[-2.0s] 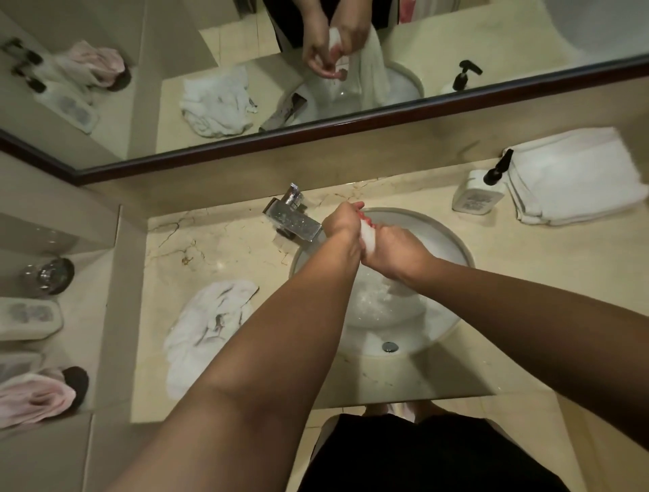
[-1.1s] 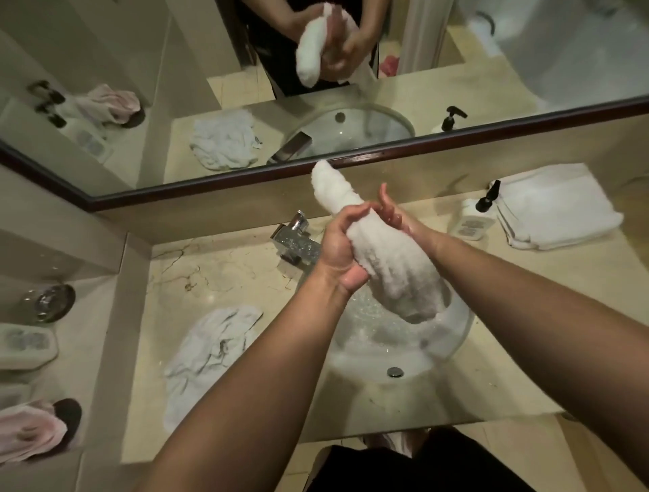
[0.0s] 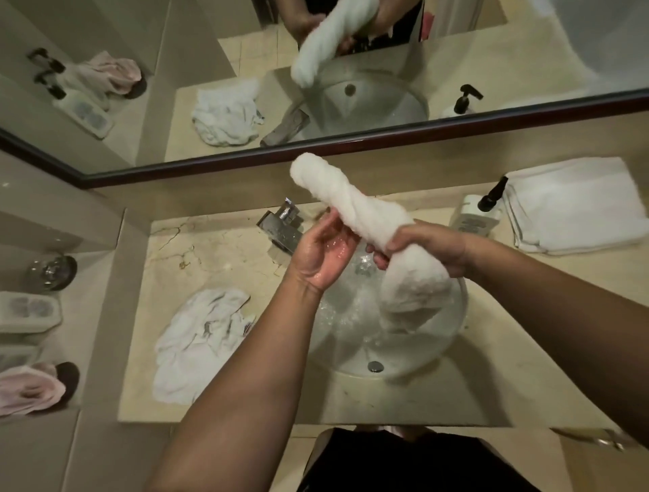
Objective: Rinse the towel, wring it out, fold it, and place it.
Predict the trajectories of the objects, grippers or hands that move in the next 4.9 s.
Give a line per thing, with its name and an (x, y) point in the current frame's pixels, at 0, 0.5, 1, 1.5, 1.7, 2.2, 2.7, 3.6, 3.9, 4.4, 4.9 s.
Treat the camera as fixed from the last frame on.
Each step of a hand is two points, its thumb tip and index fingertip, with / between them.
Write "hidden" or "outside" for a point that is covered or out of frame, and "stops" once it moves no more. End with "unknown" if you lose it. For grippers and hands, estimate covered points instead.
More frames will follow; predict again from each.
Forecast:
white towel: (385, 225) (368, 231) (368, 249) (377, 235) (381, 224) (368, 225) (369, 240) (347, 228) (355, 233) (356, 248) (338, 235)
left hand: (350, 207)/(354, 201) (369, 200)/(365, 193) (361, 233)/(357, 231) (380, 212)/(383, 211) (379, 209)/(400, 193) (378, 185)/(366, 192) (371, 224)/(363, 223) (331, 160)/(360, 132) (362, 200)/(363, 189) (358, 225)/(353, 225) (368, 227)/(384, 236)
right hand: (384, 253)/(370, 254) (363, 259)/(364, 256) (368, 268)/(371, 261) (373, 265)/(378, 257) (380, 259)/(376, 262) (363, 261)/(368, 259) (357, 256)/(359, 247) (350, 260)/(338, 264) (350, 273)/(352, 270) (354, 276)/(359, 264) (363, 227)/(343, 227)

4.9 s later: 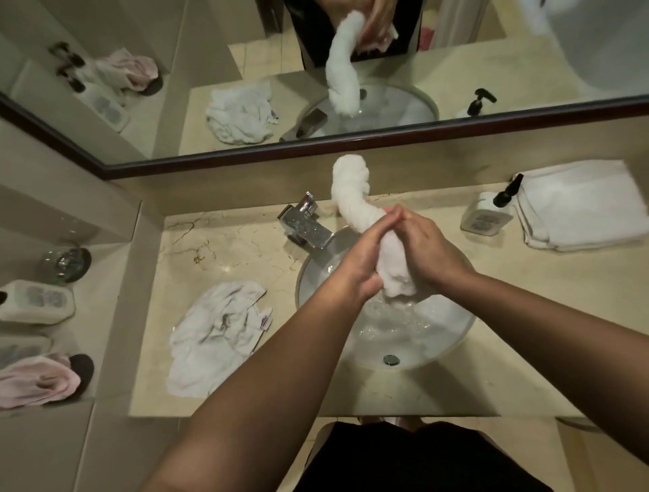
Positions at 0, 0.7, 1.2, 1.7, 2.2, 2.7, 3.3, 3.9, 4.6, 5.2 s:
white towel: (371, 221) (362, 206) (374, 223) (426, 239) (435, 216) (392, 207) (371, 233) (453, 214) (402, 206) (390, 228)
left hand: (402, 213)/(418, 221) (401, 225)/(413, 218) (417, 220)/(411, 236) (404, 224)/(422, 230) (445, 183)/(445, 185) (431, 225)/(428, 230) (414, 226)/(418, 235) (421, 183)/(482, 174) (436, 226)/(440, 214) (427, 220)/(424, 231)
right hand: (397, 213)/(375, 214) (399, 269)/(384, 265) (406, 282)/(406, 251) (424, 271)/(430, 275) (452, 259)/(405, 279) (425, 281)/(428, 276) (421, 271)/(427, 240) (466, 242)/(433, 262) (427, 277)/(431, 271) (437, 267)/(440, 233)

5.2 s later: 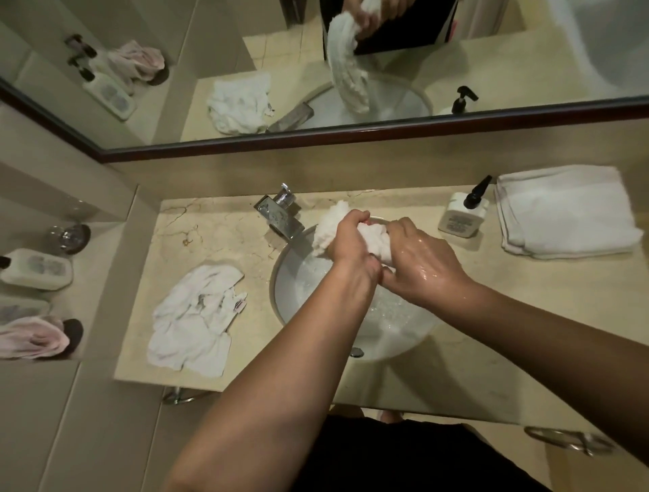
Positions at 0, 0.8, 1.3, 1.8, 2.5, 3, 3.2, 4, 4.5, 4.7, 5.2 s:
white towel: (337, 221) (366, 197) (331, 218) (350, 193) (325, 189) (322, 220) (321, 229) (362, 223) (362, 271) (420, 341) outside
left hand: (374, 216)/(368, 227) (393, 220)/(379, 230) (365, 232)/(363, 234) (366, 181)/(386, 199) (374, 204)/(364, 200) (366, 228)/(360, 229) (367, 216)/(367, 229) (368, 230)/(366, 214) (345, 222)/(366, 224) (393, 283)/(417, 276) outside
right hand: (378, 262)/(386, 230) (355, 292)/(353, 286) (359, 275)/(369, 272) (356, 248)/(356, 232) (338, 278)/(349, 270) (361, 261)/(367, 266) (367, 263)/(381, 261) (393, 195)/(374, 204) (444, 272)/(397, 242) (636, 347)/(510, 297) outside

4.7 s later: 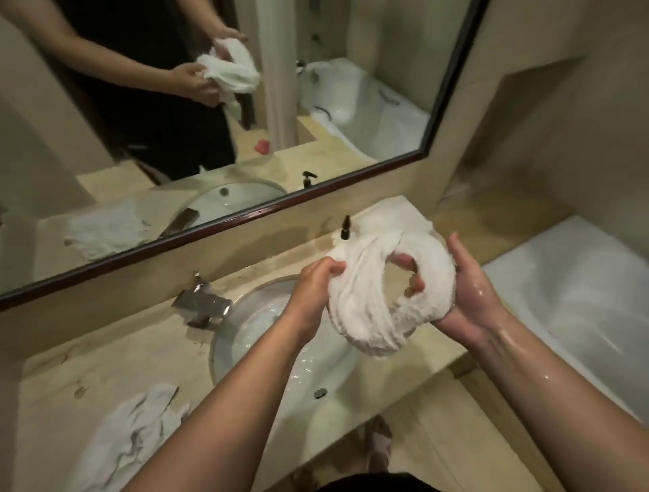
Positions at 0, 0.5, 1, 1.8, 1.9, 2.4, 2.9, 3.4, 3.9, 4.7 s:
white towel: (375, 292) (580, 352) outside outside outside outside outside outside outside outside
left hand: (347, 264)/(352, 267) (554, 285)/(570, 323) outside outside (642, 339)/(645, 347) (596, 316)/(593, 328) (572, 304)/(554, 312) (600, 292)/(588, 301) (633, 294)/(631, 315) (589, 235)/(575, 237)
right hand: (449, 233)/(402, 240) (596, 349)/(595, 308) outside outside outside outside outside outside outside outside

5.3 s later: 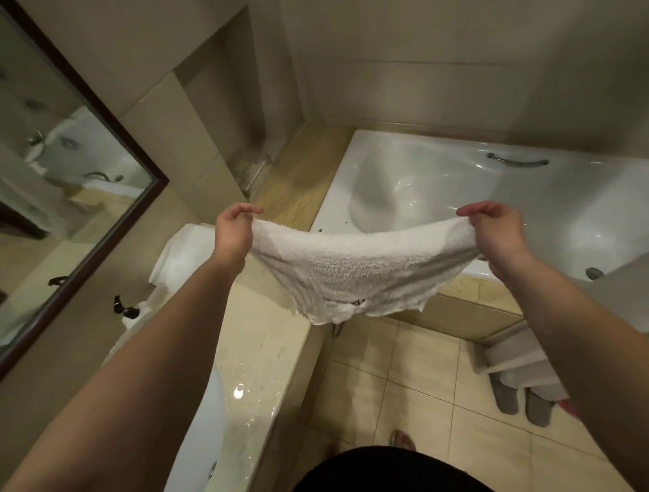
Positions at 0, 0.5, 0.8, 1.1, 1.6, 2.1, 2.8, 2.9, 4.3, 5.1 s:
white towel: (360, 269) (360, 262) (363, 258) (367, 241) (371, 257) (337, 268) (232, 211) (215, 206) (272, 310) (206, 254)
left hand: (246, 221)/(262, 214) (277, 240)/(269, 234) (275, 200)/(274, 215) (333, 197)/(335, 213) (358, 210)/(361, 212) (319, 214)/(318, 216) (149, 179)/(151, 173) (135, 188)/(137, 179) (246, 305)/(236, 324) (190, 262)/(181, 262)
right hand: (478, 219)/(457, 213) (446, 235)/(453, 230) (450, 198)/(460, 212) (397, 203)/(400, 211) (398, 190)/(371, 206) (370, 259)/(371, 241) (251, 169)/(251, 160) (241, 171)/(236, 162) (279, 285)/(306, 281) (199, 234)/(201, 228)

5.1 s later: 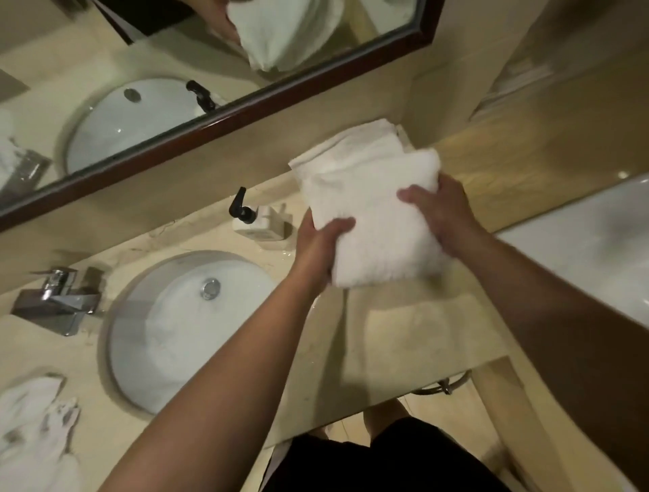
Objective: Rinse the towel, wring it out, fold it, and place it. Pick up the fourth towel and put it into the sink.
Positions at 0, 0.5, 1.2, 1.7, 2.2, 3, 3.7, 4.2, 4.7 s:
white towel: (377, 218) (348, 170) (359, 166) stops
white towel with black logo: (36, 434) (36, 434) (36, 434) (36, 434) (36, 434) (42, 445) (16, 443) (70, 388) (163, 344)
left hand: (353, 227)/(342, 205) (339, 202)/(317, 173) (251, 294)/(241, 252) outside outside outside outside outside (73, 351)/(78, 349)
right hand: (398, 192)/(406, 180) (363, 207)/(373, 167) (300, 279)/(307, 236) outside/(29, 437) outside outside outside (18, 349)/(37, 350) (107, 320)/(130, 312)

